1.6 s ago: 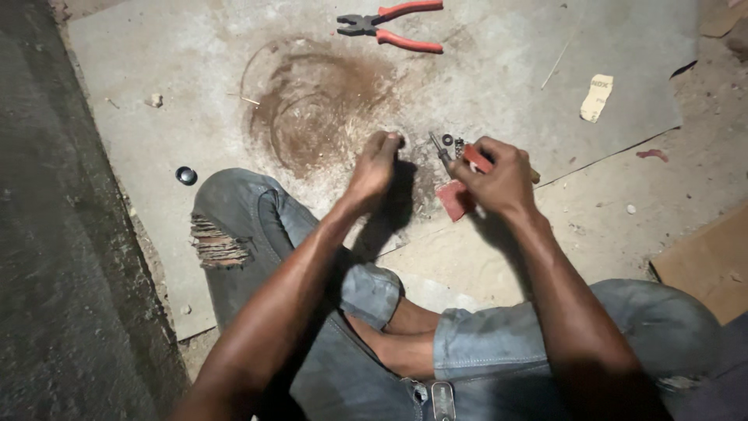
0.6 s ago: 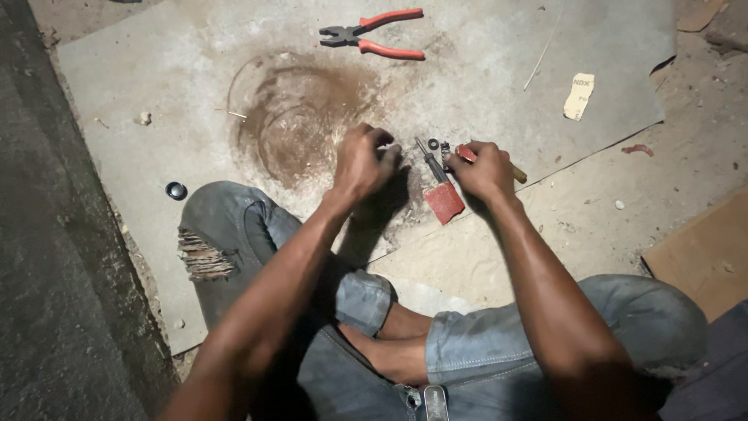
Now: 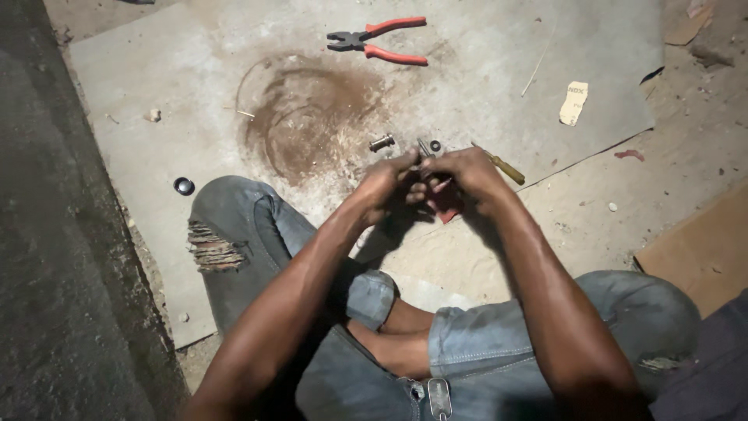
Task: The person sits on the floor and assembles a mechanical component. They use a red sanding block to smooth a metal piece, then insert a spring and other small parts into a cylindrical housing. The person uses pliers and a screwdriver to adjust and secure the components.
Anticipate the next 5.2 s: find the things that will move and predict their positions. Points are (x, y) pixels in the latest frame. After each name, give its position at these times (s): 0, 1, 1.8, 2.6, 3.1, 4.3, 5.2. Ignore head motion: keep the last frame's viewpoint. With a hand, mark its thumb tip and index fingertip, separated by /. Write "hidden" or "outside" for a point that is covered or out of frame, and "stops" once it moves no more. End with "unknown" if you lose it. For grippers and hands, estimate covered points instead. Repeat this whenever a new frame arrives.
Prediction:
metal coil spring: (417, 174) (365, 151) (366, 155) hidden hidden hidden hidden
narrow red sanding strip: hidden (479, 167) (477, 167) (455, 157) (444, 158) (467, 158) (477, 148)
left hand: (415, 154)/(425, 168) (380, 149)/(373, 152) (386, 154)/(380, 160) (417, 169)/(415, 173) (414, 164)/(415, 168) (401, 147)/(404, 146) (362, 126)/(369, 131)
right hand: (429, 162)/(428, 172) (470, 177)/(473, 166) (462, 178)/(477, 169) (429, 161)/(424, 157) (419, 170)/(417, 150) (436, 150)/(437, 157) (448, 155)/(443, 150)

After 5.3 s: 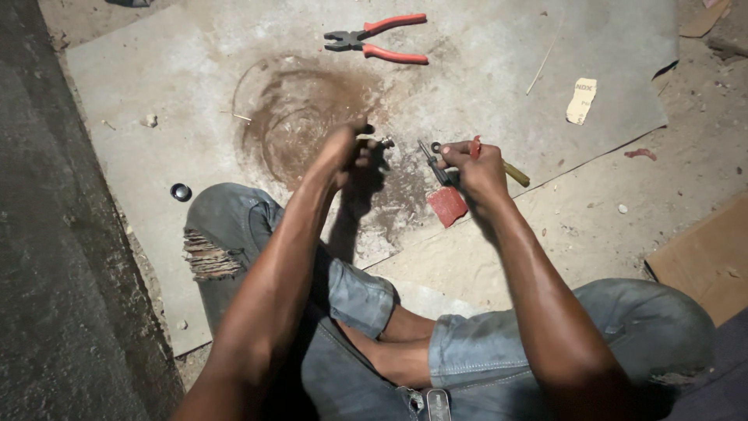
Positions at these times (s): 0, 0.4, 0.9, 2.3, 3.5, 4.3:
small metal cylindrical housing: (381, 143) (365, 149) (373, 154) hidden (403, 164) (376, 145)
narrow red sanding strip: (475, 147) (463, 152) (459, 153) hidden (445, 159) (503, 148)
left hand: (363, 124)/(374, 133) (365, 129)/(380, 133) (369, 139)/(382, 135) (382, 142)/(376, 138) (400, 155)/(408, 166) (370, 140)/(375, 147)
right hand: (444, 152)/(441, 153) (436, 156)/(436, 158) (428, 158)/(427, 150) (440, 168)/(436, 155) (419, 164)/(418, 152) (490, 151)/(490, 147)

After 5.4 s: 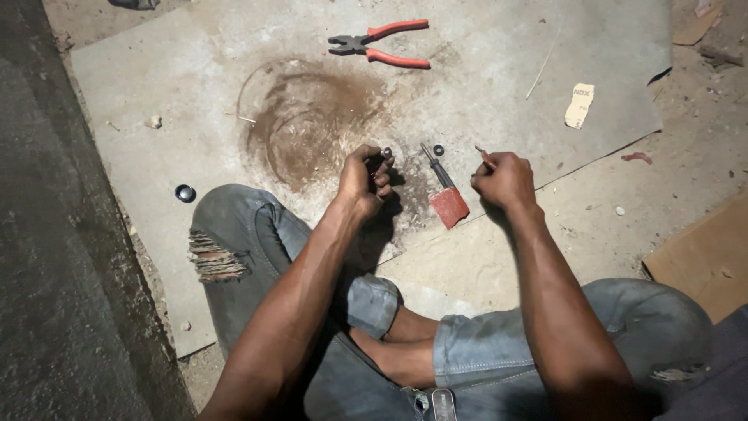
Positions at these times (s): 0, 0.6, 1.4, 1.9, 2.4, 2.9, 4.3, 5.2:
small metal cylindrical housing: (382, 156) (385, 158) (389, 162) (390, 163) (393, 163) (398, 167) (394, 155) (390, 155)
narrow red sanding strip: (489, 163) (484, 143) (468, 149) (477, 149) (474, 147) (462, 151) (461, 153) (421, 177)
small black rubber washer: (475, 179) (450, 151) (434, 167) (441, 162) (442, 172) (424, 168) (400, 150) (396, 152)
left hand: (376, 148)/(382, 159) (378, 151)/(386, 162) (383, 155)/(391, 164) (386, 155)/(393, 168) (389, 155)/(397, 167) (392, 158)/(400, 168) (387, 150)/(395, 154) (383, 151)/(403, 153)
right hand: (475, 178)/(481, 171) (458, 143)/(455, 142) (447, 150)/(441, 159) (449, 152)/(434, 149) (443, 157)/(438, 160) (436, 165)/(428, 157) (438, 150)/(442, 167) (392, 189)/(397, 176)

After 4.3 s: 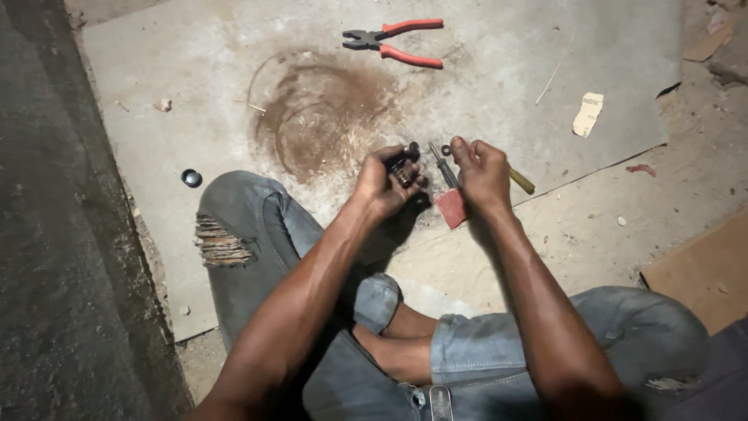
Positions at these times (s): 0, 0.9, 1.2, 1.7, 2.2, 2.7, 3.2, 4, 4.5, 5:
small metal cylindrical housing: (406, 153) (402, 153) (397, 153) (398, 160) (394, 165) (414, 154) (399, 150) (392, 149) (378, 145) (378, 142)
metal coil spring: (402, 175) (399, 172) (418, 165) (417, 161) (409, 163) (419, 162) (412, 159) (411, 161) (404, 152) (407, 153)
dark metal shaft with thin tip: (445, 168) (445, 168) (445, 168) (445, 168) (445, 168) (445, 168) (445, 168) (451, 168) (458, 177) (447, 173)
narrow red sanding strip: (473, 154) (433, 177) (462, 163) (459, 161) (450, 167) (460, 162) (478, 179) stops
left hand: (399, 147)/(407, 152) (395, 148)/(414, 152) (387, 150)/(399, 146) (398, 153)/(406, 151) (394, 150)/(400, 150) (405, 161)/(414, 154) (397, 153)/(406, 148) (401, 152)/(404, 145) (390, 146)/(388, 146) (392, 145)/(375, 130)
right hand: (451, 150)/(454, 167) (403, 186)/(409, 174) (435, 172)/(439, 159) (433, 172)/(438, 160) (418, 177)/(423, 168) (424, 174)/(428, 165) (488, 158)/(489, 146) (447, 180)/(459, 175) (463, 183)/(455, 169) (453, 184)/(445, 160)

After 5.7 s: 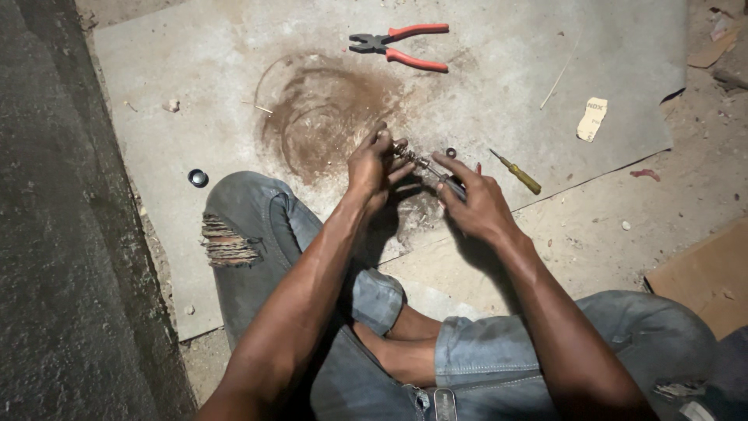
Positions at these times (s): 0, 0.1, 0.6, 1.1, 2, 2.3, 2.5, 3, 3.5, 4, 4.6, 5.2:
small metal cylindrical housing: (395, 147) (393, 148) (379, 145) (376, 142) (374, 142) (374, 140) (374, 138) (374, 136) (374, 138) (373, 133) (367, 125) (368, 127)
metal coil spring: (410, 156) (409, 158) (397, 159) (391, 168) (390, 165) (391, 163) (390, 162) (388, 162) (389, 163) (390, 160) (384, 157) (379, 154)
dark metal shaft with thin tip: (446, 181) (444, 181) (430, 184) (416, 198) (409, 200) (410, 199) (411, 198) (405, 197) (408, 194) (407, 189) (410, 212) (406, 195)
left hand: (386, 137)/(385, 122) (383, 136)/(382, 122) (382, 146)/(387, 142) (378, 141)/(382, 137) (375, 138)/(380, 134) (375, 139)/(381, 133) (373, 138)/(382, 131) (375, 136)/(384, 133) (378, 139)/(385, 137) (375, 134)/(383, 134) (369, 125)/(376, 128) (355, 123)/(369, 118)
right hand: (435, 188)/(434, 158) (432, 187)/(429, 161) (419, 189)/(415, 173) (407, 196)/(407, 179) (401, 196)/(402, 182) (402, 196)/(402, 182) (403, 197)/(405, 183) (397, 195)/(399, 182) (401, 192)/(404, 179) (403, 186)/(410, 193) (401, 201)/(404, 195) (397, 189)/(402, 182)

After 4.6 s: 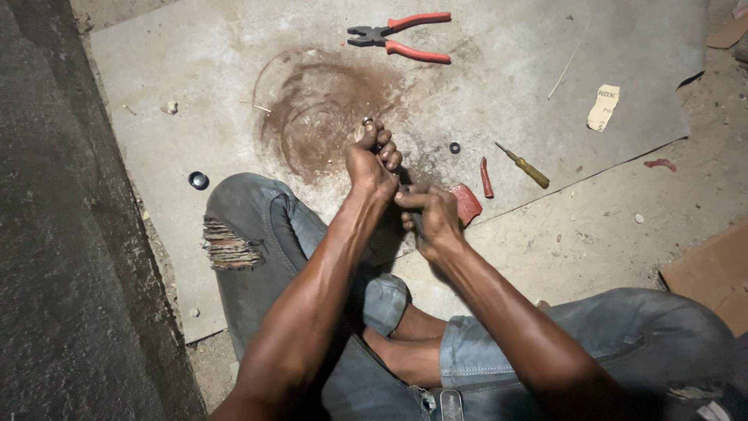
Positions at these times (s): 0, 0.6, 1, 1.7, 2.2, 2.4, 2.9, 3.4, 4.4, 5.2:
small metal cylindrical housing: (368, 124) (369, 125) (371, 125) (374, 119) (373, 114) (366, 116) (372, 110) (367, 111) (364, 109) (371, 109)
dark metal shaft with thin tip: (413, 212) (408, 195) (408, 193) (409, 204) (412, 209) (415, 213) (413, 193) (412, 187) (409, 209) (402, 205)
left hand: (370, 124)/(377, 127) (355, 122)/(369, 116) (359, 123)/(372, 119) (370, 119)/(379, 111) (368, 114)/(379, 111) (359, 113)/(369, 109) (367, 110)/(375, 106) (363, 110)/(370, 109) (357, 110)/(366, 106) (370, 112)/(374, 108)
right hand: (403, 200)/(406, 194) (399, 189)/(404, 181) (400, 189)/(405, 181) (406, 185)/(402, 185) (402, 174)/(396, 187) (397, 182)/(399, 179) (403, 183)/(410, 184) (406, 180)/(410, 178) (396, 183)/(397, 187) (401, 178)/(398, 191)

